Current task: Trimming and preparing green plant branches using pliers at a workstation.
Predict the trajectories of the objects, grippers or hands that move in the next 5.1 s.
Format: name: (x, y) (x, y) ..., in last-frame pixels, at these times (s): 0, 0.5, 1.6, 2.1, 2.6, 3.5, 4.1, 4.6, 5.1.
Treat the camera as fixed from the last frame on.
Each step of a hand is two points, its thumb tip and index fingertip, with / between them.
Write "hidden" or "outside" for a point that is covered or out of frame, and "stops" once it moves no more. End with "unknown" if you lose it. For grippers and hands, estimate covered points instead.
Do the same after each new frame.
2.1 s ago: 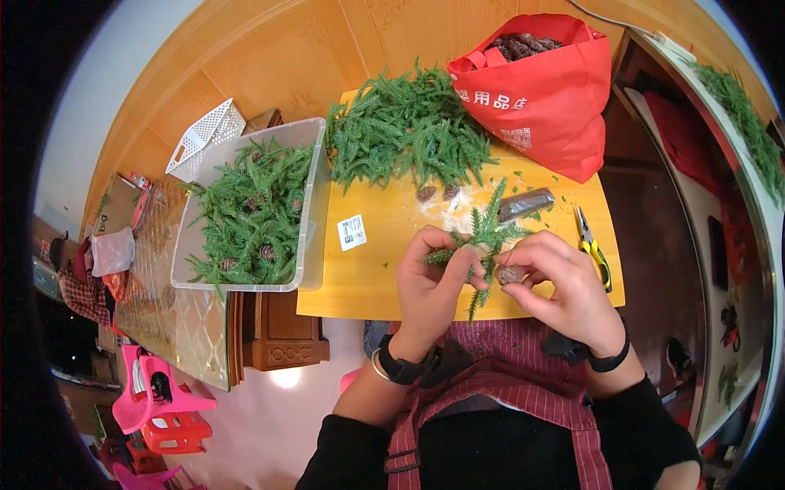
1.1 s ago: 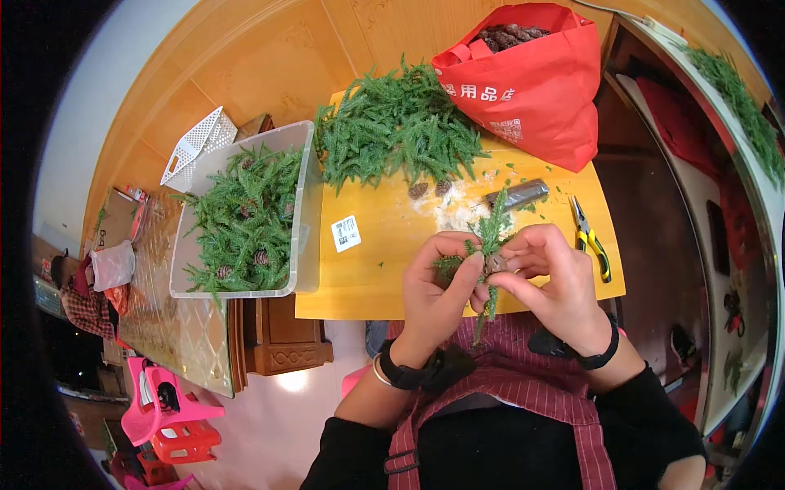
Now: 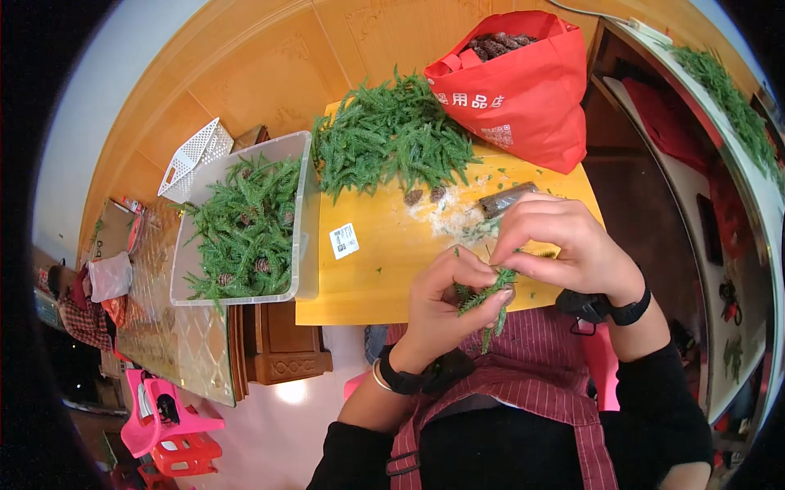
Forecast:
green pine sprig: (493, 284) (497, 285) (481, 264) (488, 275) (492, 311) (491, 336) (490, 311) (439, 242) (470, 306)
small brown pine cone: hidden hidden hidden (489, 298) (478, 333) (468, 351) (476, 332) (467, 330) (457, 328)
yellow and black needle-nose pliers: hidden hidden hidden (579, 236) (592, 227) (563, 290) (570, 280) (546, 277) (555, 279)
left hand: (503, 298)/(488, 283) (499, 300)/(493, 289) (481, 287)/(476, 282) (485, 288)/(473, 277) (480, 313)/(468, 296) (474, 336)/(464, 318) (481, 315)/(467, 298) (450, 271)/(450, 261) (459, 303)/(448, 287)
right hand: (512, 267)/(507, 256) (517, 297)/(506, 268) (501, 268)/(511, 266) (577, 262)/(586, 234) (608, 244)/(603, 249) (581, 318)/(587, 301) (585, 310)/(606, 293) (569, 321)/(586, 315) (570, 329)/(579, 304)

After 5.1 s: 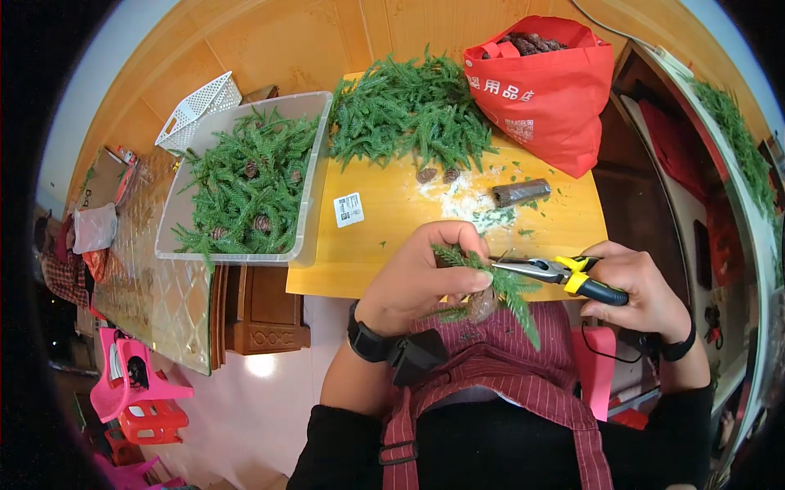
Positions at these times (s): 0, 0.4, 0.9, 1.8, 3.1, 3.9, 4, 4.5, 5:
green pine sprig: (497, 283) (501, 291) (464, 213) (493, 267) (490, 259) (500, 300) (501, 296) (488, 255) (502, 304)
small brown pine cone: (481, 305) (481, 312) (483, 305) (485, 293) (481, 285) (472, 317) (477, 315) (477, 283) (473, 318)
yellow and black needle-nose pliers: (564, 273) (567, 272) (561, 261) (566, 267) (563, 263) (562, 275) (563, 274) (562, 256) (560, 278)
left hand: (486, 278)/(475, 261) (489, 286)/(479, 269) (474, 252)/(483, 239) (490, 274)/(479, 260) (485, 270)/(485, 250) (479, 299)/(486, 269) (482, 297)/(487, 268) (491, 264)/(490, 249) (486, 296)/(494, 265)
right hand: (581, 321)/(591, 297) (585, 312)/(604, 288) (582, 307)/(611, 300) (583, 305)/(611, 292) (582, 309)/(597, 288) (581, 317)/(591, 290) (582, 318)/(595, 291) (579, 312)/(588, 286) (578, 320)/(590, 292)

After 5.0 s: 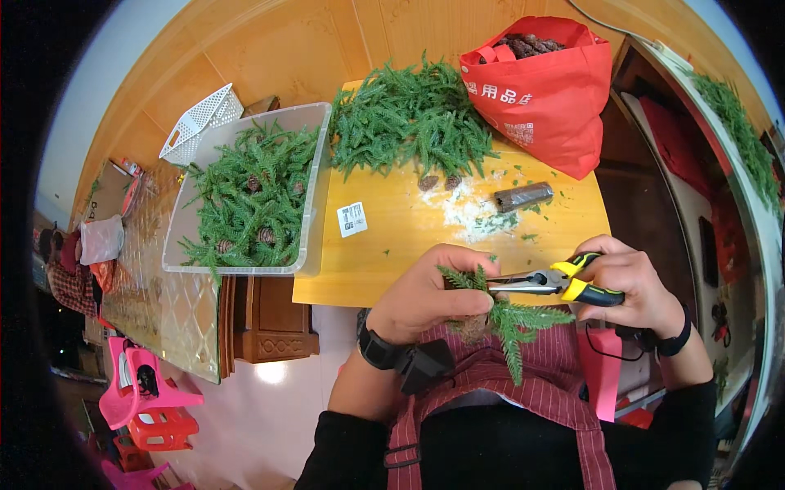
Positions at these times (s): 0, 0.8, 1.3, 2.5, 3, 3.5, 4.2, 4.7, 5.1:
green pine sprig: (500, 312) (501, 305) (500, 317) (498, 305) (497, 314) (497, 318) (477, 235) (483, 243) (493, 253)
yellow and black needle-nose pliers: (561, 283) (562, 276) (563, 284) (564, 273) (567, 276) (567, 280) (564, 251) (569, 254) (575, 258)
left hand: (484, 305)/(492, 273) (484, 302)/(490, 272) (481, 306)/(492, 274) (477, 288)/(484, 270) (480, 293)/(489, 288) (477, 301)/(489, 290) (480, 252)/(481, 233) (488, 262)/(485, 236) (486, 276)/(485, 252)
right hand: (579, 325)/(591, 297) (580, 324)/(591, 294) (578, 325)/(591, 296) (578, 311)/(593, 285) (579, 313)/(596, 286) (581, 316)/(596, 289) (587, 305)/(603, 281) (589, 313)/(600, 278) (593, 309)/(621, 285)

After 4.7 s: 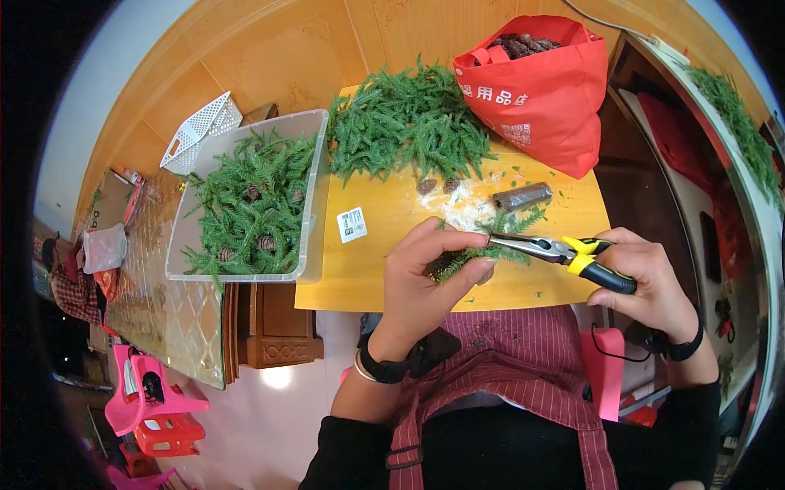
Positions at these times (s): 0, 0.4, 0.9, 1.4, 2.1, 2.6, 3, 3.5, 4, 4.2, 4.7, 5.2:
green pine sprig: (481, 246) (491, 256) (497, 264) (498, 264) (494, 258) (495, 262) (494, 267) (487, 275) (478, 252) (475, 255) (476, 261) (475, 269)
yellow and black needle-nose pliers: (568, 255) (574, 259) (580, 272) (585, 287) (583, 293) (580, 288) (582, 294) (589, 298) (564, 262) (558, 259) (557, 263) (556, 268)
left hand: (486, 265)/(483, 239) (485, 279)/(483, 255) (487, 289)/(485, 269) (488, 294)/(492, 268) (486, 291)/(487, 259) (484, 294)/(490, 267) (473, 297)/(488, 276) (482, 300)/(480, 263) (475, 273)/(468, 245) (477, 274)/(471, 248) (477, 277)/(472, 259) (477, 284)/(472, 263)
right hand: (589, 314)/(600, 279) (593, 310)/(621, 285) (612, 317)/(624, 292) (627, 301)/(625, 308) (654, 288)/(665, 308) (624, 341)/(619, 326) (634, 336)/(628, 333) (648, 323)/(632, 335) (589, 331)/(605, 293) (583, 318)/(599, 283) (583, 314)/(603, 280) (585, 325)/(597, 288)

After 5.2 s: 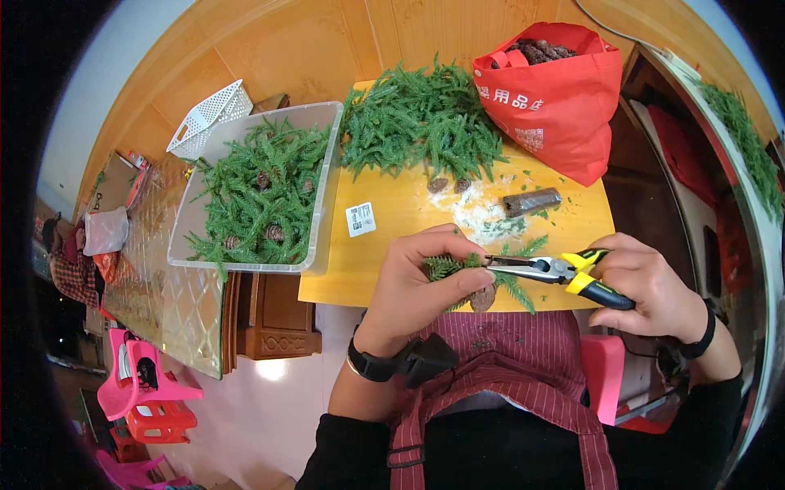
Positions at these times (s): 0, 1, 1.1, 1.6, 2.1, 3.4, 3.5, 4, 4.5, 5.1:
green pine sprig: (489, 268) (500, 300) (500, 300) (503, 313) (505, 326) (486, 247) (487, 242) (463, 223) (460, 222) (480, 242)
small brown pine cone: (482, 298) (477, 317) (477, 318) (476, 334) (476, 343) (487, 275) (486, 272) hidden hidden (488, 272)
left hand: (492, 283)/(487, 262) (490, 296)/(487, 279) (492, 301)/(489, 278) (491, 317)/(481, 292) (487, 328)/(484, 305) (491, 265)/(478, 246) (486, 262)/(474, 245) (469, 256)/(476, 244) (469, 258)/(471, 248) (482, 258)/(468, 245)
right hand: (591, 329)/(604, 293) (588, 316)/(600, 284) (589, 318)/(605, 285) (590, 317)/(600, 280) (587, 312)/(601, 280) (591, 326)/(610, 292) (587, 328)/(607, 295) (570, 340)/(589, 306) (566, 342)/(585, 310) (567, 334)/(586, 305)

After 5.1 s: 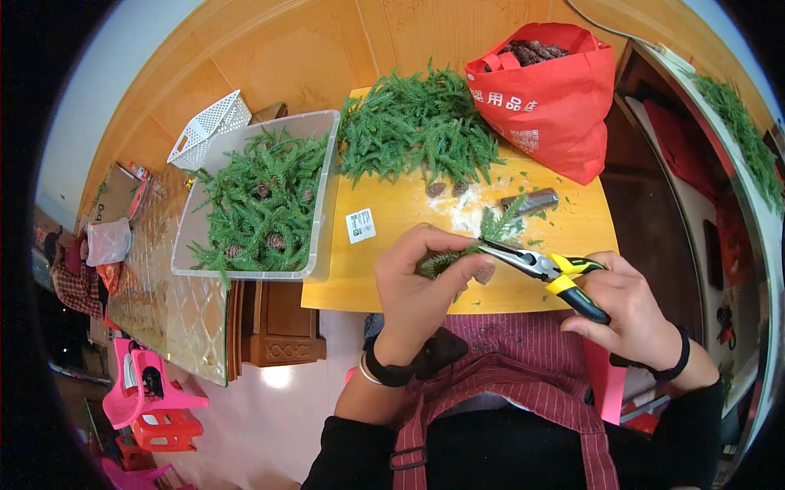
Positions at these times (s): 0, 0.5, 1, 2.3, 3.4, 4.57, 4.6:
green pine sprig: (476, 244) (481, 256) (480, 256) (212, 214) (196, 203) hidden hidden
small brown pine cone: (485, 273) (486, 284) (484, 285) (232, 216) (199, 209) hidden hidden
yellow and black needle-nose pliers: (551, 271) (569, 265) (561, 260) (598, 232) (597, 251) (570, 242) (570, 242)
left hand: (478, 260)/(464, 248) (480, 261)/(463, 242) (480, 259)/(466, 244) (237, 212)/(218, 183) (195, 199)/(186, 180) (439, 143)/(426, 124) (437, 142)/(424, 125)
right hand: (566, 333)/(585, 303) (582, 333)/(596, 297) (577, 329)/(598, 296) (621, 272)/(617, 265) (616, 286)/(616, 279) (588, 277)/(595, 267) (589, 275)/(596, 266)

